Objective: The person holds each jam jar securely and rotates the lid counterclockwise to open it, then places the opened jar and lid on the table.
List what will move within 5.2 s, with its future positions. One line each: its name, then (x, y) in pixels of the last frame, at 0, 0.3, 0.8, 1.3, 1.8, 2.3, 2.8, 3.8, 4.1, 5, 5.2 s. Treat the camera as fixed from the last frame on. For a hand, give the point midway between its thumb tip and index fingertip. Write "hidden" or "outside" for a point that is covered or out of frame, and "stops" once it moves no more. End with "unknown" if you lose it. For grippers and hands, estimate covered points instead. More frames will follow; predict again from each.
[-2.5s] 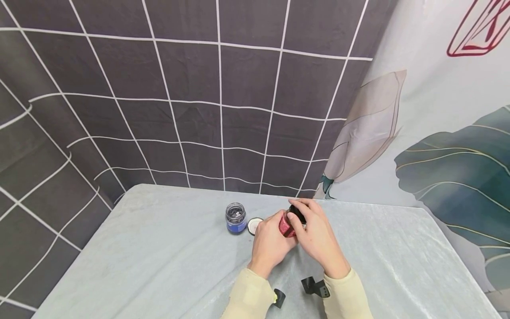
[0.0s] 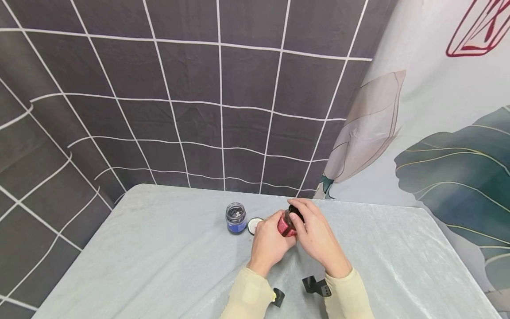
black jar lid with white lining: (296, 213) (296, 213) (296, 212) (296, 211) (296, 211) (297, 211) (297, 210) (300, 209) (301, 209) (306, 207) (307, 207)
right hand: (294, 208) (294, 208) (295, 205) (294, 206) (294, 206) (295, 206) (295, 206) (298, 205) (299, 204) (304, 202) (305, 202)

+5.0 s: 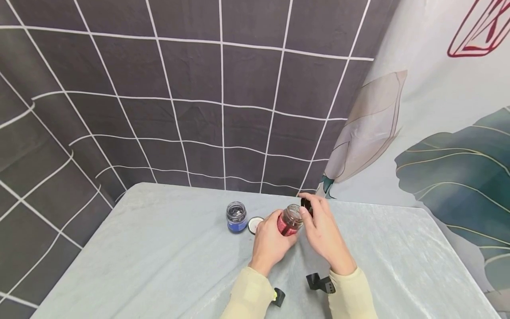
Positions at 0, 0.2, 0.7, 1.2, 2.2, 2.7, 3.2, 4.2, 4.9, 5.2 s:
black jar lid with white lining: (307, 206) (308, 207) (311, 206) (313, 207) (316, 207) (316, 208) (315, 209) (315, 212) stops
right hand: (304, 202) (305, 201) (308, 201) (311, 202) (315, 203) (314, 205) (312, 206) (312, 211) stops

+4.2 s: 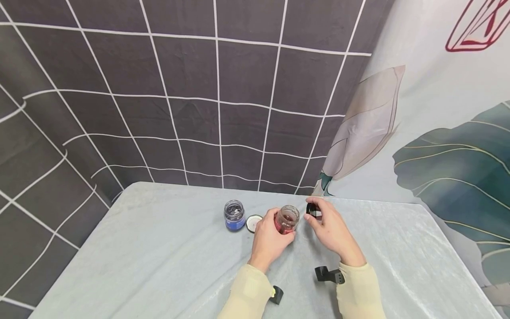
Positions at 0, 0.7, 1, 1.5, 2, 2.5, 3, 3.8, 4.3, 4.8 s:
black jar lid with white lining: (313, 210) (313, 212) (312, 213) (311, 215) (310, 215) (309, 217) (309, 217) (307, 219) (304, 221) (302, 222)
right hand: (310, 208) (311, 211) (310, 212) (309, 213) (308, 215) (306, 216) (306, 216) (306, 219) stops

